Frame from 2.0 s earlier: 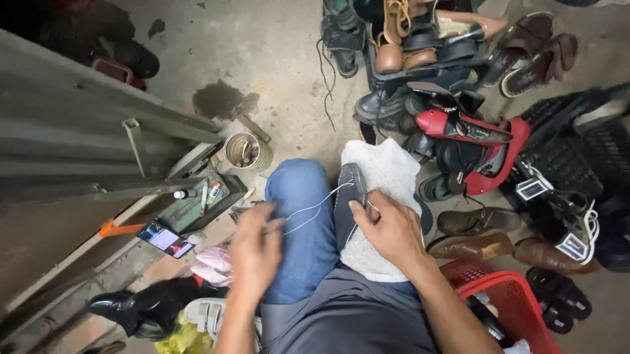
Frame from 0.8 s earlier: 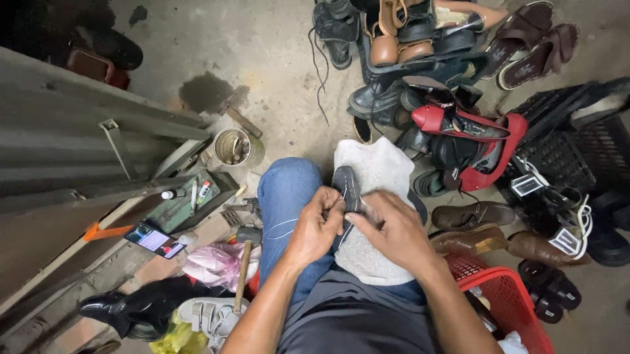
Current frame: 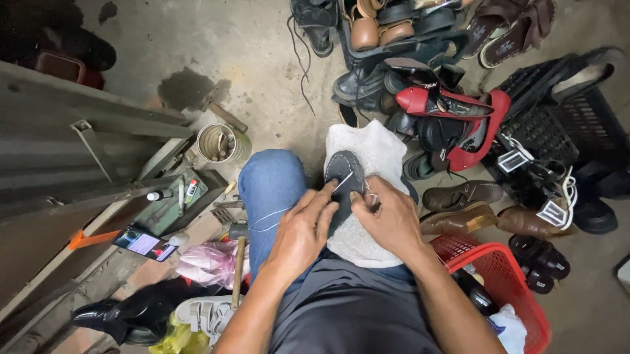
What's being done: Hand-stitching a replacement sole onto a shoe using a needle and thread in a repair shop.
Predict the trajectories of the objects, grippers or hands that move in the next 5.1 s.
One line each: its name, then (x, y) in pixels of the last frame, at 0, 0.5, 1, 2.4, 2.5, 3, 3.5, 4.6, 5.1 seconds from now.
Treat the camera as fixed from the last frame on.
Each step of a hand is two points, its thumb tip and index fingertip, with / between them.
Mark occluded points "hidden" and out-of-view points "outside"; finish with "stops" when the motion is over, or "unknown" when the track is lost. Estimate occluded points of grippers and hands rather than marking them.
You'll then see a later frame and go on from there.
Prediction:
dark gray shoe sole: (343, 189) (343, 189) (340, 190) (325, 195) (323, 195) (326, 197) (315, 199) (324, 193) (329, 193)
stitching awl needle: (340, 185) (344, 184) (338, 185) (315, 188) (314, 187) (317, 187) (254, 207) (303, 206) (305, 200)
white thread: (267, 218) (269, 217) (362, 196) (333, 182) (333, 183) (336, 185) (288, 197) (314, 190) (317, 185)
left hand: (333, 205)/(339, 184) (334, 208)/(345, 191) (324, 200)/(337, 195) (311, 190)/(313, 195) (310, 188)/(312, 195) (317, 187)/(313, 198) (274, 209)/(248, 224) (308, 209)/(317, 209) (318, 201)/(320, 204)
right hand: (354, 195)/(369, 204) (354, 194)/(368, 204) (347, 195)/(363, 206) (347, 182)/(348, 183) (341, 212)/(337, 209) (343, 189)/(338, 182) (336, 190)/(330, 173) (324, 211)/(338, 182) (330, 210)/(342, 183)

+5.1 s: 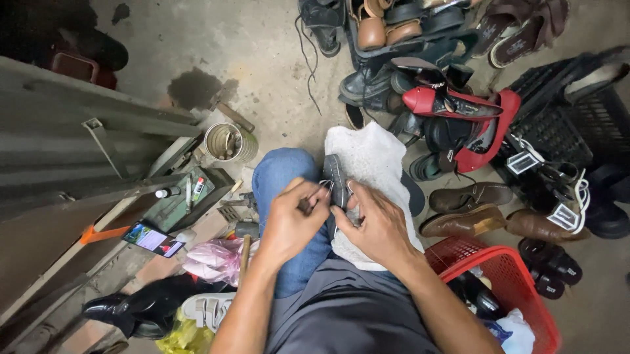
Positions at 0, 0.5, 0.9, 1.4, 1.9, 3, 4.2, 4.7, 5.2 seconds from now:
dark gray shoe sole: (336, 193) (332, 194) (333, 198) (333, 200) (341, 196) (345, 237) (309, 266) (304, 248) (300, 213)
stitching awl needle: (312, 199) (181, 293) (238, 231) (311, 207) (325, 207) (306, 242) (305, 274) (283, 221) (292, 201)
white thread: (324, 184) (283, 214) (295, 207) (324, 190) (277, 223) (342, 257) (295, 269) (287, 224) (310, 207)
left hand: (325, 200)/(326, 203) (183, 302)/(183, 310) (251, 230)/(243, 213) (318, 209)/(326, 193) (330, 211)/(340, 196) (304, 277)/(301, 247) (282, 310)/(298, 282) (260, 245)/(280, 227) (268, 223)/(293, 204)
right hand: (336, 210)/(349, 182) (337, 209)/(346, 186) (408, 182)/(420, 160) (349, 197)/(352, 203) (335, 214)/(357, 210) (381, 241)/(387, 250) (329, 276)/(328, 253) (292, 233)/(309, 219) (292, 217)/(310, 207)

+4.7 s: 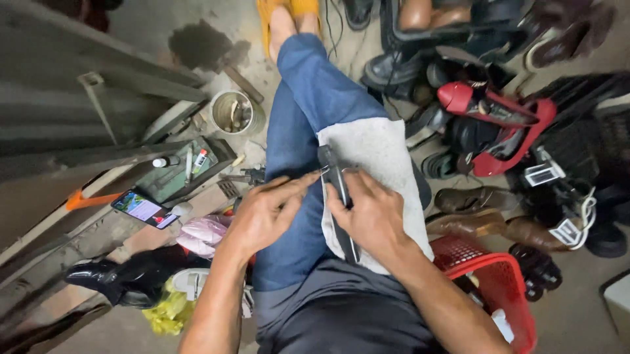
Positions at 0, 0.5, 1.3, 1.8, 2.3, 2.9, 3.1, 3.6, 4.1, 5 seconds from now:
dark gray shoe sole: (338, 202) (336, 168) (338, 176) (332, 173) (333, 164) (336, 168) stops
stitching awl needle: (322, 172) (329, 155) (317, 147) (306, 145) (313, 135) (318, 138) (320, 140) (321, 139) (271, 169) (305, 157)
white thread: (326, 175) (345, 163) (306, 181) (302, 176) (303, 163) (311, 168) (311, 168) (321, 150) (305, 148) (318, 136)
left hand: (298, 193)/(318, 178) (304, 175)/(331, 157) (298, 161)/(317, 146) (295, 154)/(308, 144) (299, 145)/(312, 136) (313, 140)/(320, 139) (312, 141)/(321, 141) (317, 140)/(323, 139) (279, 169)/(259, 191) (318, 157)/(313, 154)
right hand: (327, 186)/(343, 175) (327, 171)/(345, 163) (468, 166)/(476, 157) (327, 141)/(321, 138) (396, 133)/(387, 132) (340, 133)/(337, 126) (340, 139)/(339, 129) (349, 136)/(340, 117) (350, 142)/(344, 131) (481, 156)/(488, 164)

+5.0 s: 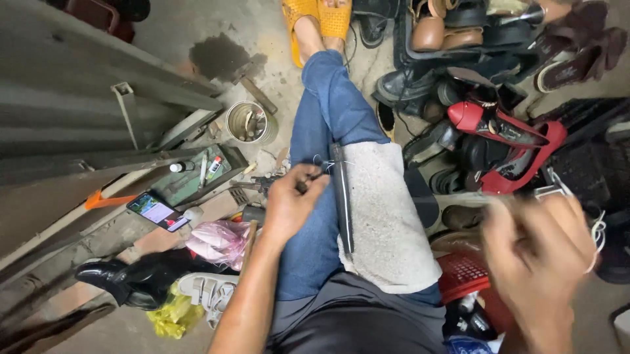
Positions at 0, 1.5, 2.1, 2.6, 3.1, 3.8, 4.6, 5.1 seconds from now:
dark gray shoe sole: (343, 201) (343, 198) (341, 200) (341, 201) (345, 198) (355, 186) (362, 185) (348, 188)
stitching awl needle: (310, 180) (229, 248) (246, 216) (319, 177) (325, 182) (271, 211) (370, 159) (339, 164)
white thread: (326, 163) (293, 194) (307, 184) (325, 159) (334, 160) (321, 172) (344, 157) (347, 149)
left hand: (324, 182)/(319, 176) (239, 251)/(236, 245) (254, 220)/(247, 202) (328, 176)/(332, 165) (330, 179)/(338, 171) (270, 230)/(266, 210) (353, 178)/(370, 164) (314, 179)/(337, 169)
right hand: (499, 209)/(506, 220) (357, 174)/(360, 181) (358, 166)/(358, 146) (361, 170)/(350, 164) (340, 196)/(364, 205) (365, 183)/(376, 167) (373, 173)/(376, 172) (341, 183)/(355, 172)

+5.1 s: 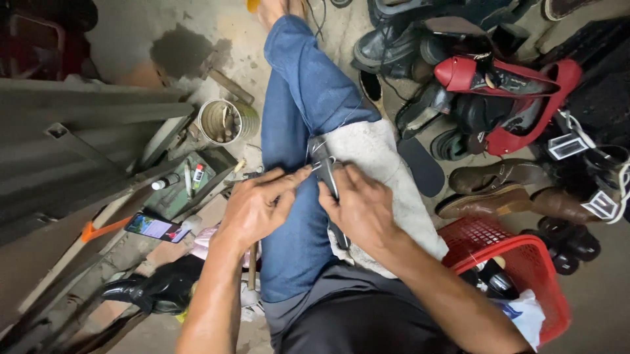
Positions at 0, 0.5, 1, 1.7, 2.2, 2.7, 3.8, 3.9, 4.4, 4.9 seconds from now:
stitching awl needle: (314, 167) (314, 164) (308, 157) (305, 162) (304, 162) (264, 190) (298, 166) (299, 179) (311, 153) (224, 262)
white thread: (320, 149) (316, 150) (318, 139) (319, 143) (312, 145) (293, 170) (306, 149) (309, 155) (318, 142) (280, 191)
left hand: (289, 187)/(313, 173) (292, 178)/(314, 168) (292, 169)/(309, 160) (297, 169)/(304, 166) (308, 166)/(302, 167) (280, 190)/(264, 207) (309, 165)/(315, 171) (307, 179)/(311, 193) (314, 160)/(313, 143) (232, 261)/(232, 261)
right hand: (321, 184)/(336, 170) (318, 182)/(328, 168) (355, 155)/(352, 145) (333, 163)/(327, 157) (336, 169)/(334, 170) (335, 170)/(334, 173) (318, 173)/(333, 165) (321, 173)/(336, 170) (333, 169)/(349, 174) (326, 175)/(344, 171)

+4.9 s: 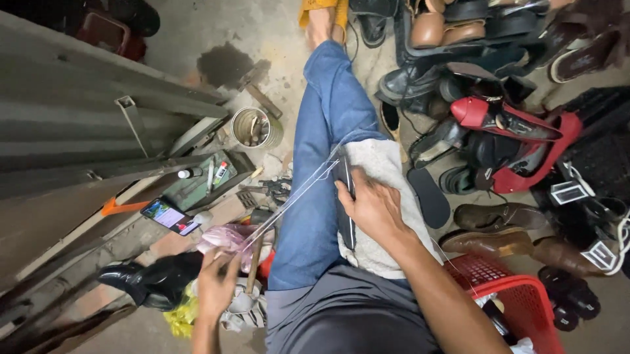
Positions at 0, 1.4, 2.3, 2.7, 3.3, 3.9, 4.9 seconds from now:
dark gray shoe sole: (345, 200) (347, 189) (410, 284) (482, 268) (383, 259) (357, 240) (346, 227)
stitching awl needle: (230, 260) (335, 189) (327, 350) (244, 339) (184, 292) (350, 226) (333, 212)
white thread: (293, 200) (342, 177) (402, 281) (395, 259) (291, 231) (307, 219) (356, 207)
left hand: (239, 260)/(238, 261) (333, 197)/(344, 177) (341, 334)/(351, 317) (263, 318)/(263, 299) (191, 290)/(187, 273) (331, 256)/(339, 234) (306, 237)/(323, 218)
right hand: (343, 184)/(359, 183) (345, 197)/(353, 179) (443, 283)/(422, 246) (529, 284)/(518, 242) (396, 257)/(398, 235) (364, 247)/(366, 225) (347, 236)/(356, 207)

